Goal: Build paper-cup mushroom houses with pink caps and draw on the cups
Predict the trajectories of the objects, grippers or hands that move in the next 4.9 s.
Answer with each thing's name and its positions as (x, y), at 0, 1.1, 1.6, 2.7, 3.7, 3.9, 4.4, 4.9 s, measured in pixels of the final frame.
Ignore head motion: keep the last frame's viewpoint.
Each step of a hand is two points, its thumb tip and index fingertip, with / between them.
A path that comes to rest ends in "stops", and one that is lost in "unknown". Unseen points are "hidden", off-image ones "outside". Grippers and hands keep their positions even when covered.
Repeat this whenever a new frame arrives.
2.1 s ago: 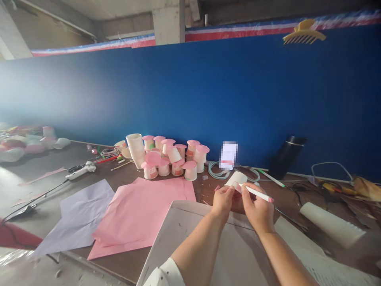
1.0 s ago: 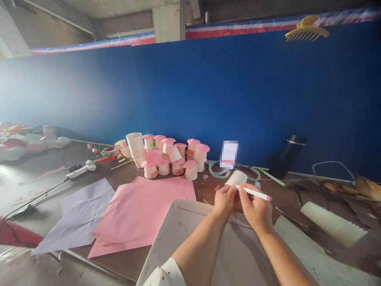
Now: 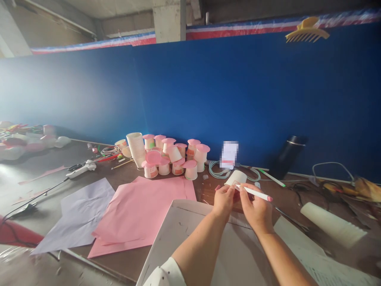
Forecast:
left hand: (238, 181)/(240, 190) (238, 183)/(238, 191) (236, 182)/(237, 191) (239, 183)/(239, 192) (237, 183)/(239, 193) (237, 183)/(239, 194) (239, 183)/(240, 193) (240, 185)/(238, 198)

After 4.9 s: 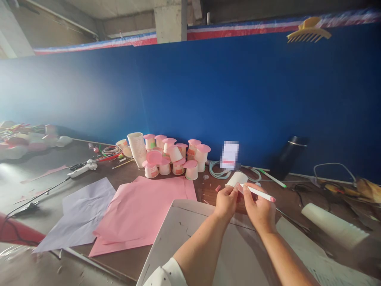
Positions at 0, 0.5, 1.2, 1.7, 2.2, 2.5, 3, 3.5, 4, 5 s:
left hand: (240, 186)/(239, 198) (241, 185)/(241, 197) (235, 181)/(235, 186) (232, 182)/(233, 185) (236, 183)/(236, 186) (236, 183)/(237, 187) (238, 183)/(236, 189) (237, 183)/(236, 187) stops

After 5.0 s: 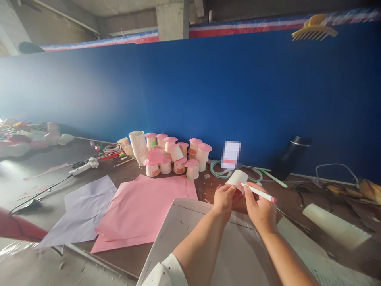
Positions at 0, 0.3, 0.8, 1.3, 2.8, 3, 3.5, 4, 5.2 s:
white marker with pink end: (258, 192) (258, 192) (257, 192) (257, 193) (257, 192) (256, 192) (258, 192) (259, 191) (266, 194)
left hand: (240, 183)/(240, 187) (240, 183)/(239, 188) (241, 184)/(239, 189) (240, 183)/(241, 187) (240, 183)/(239, 189) (240, 184)/(240, 188) (240, 184)/(238, 189) (241, 184)/(239, 190) (232, 183)/(235, 184)

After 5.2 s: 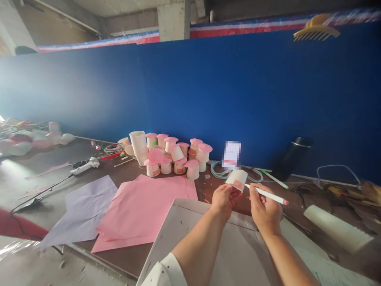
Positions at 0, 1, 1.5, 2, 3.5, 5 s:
white marker with pink end: (267, 195) (261, 193) (259, 195) (256, 194) (255, 190) (255, 190)
right hand: (251, 186)/(250, 186) (246, 186)/(246, 186) (245, 187)/(245, 185) (243, 187)/(241, 186) (245, 184)/(242, 182) (246, 184)/(243, 183)

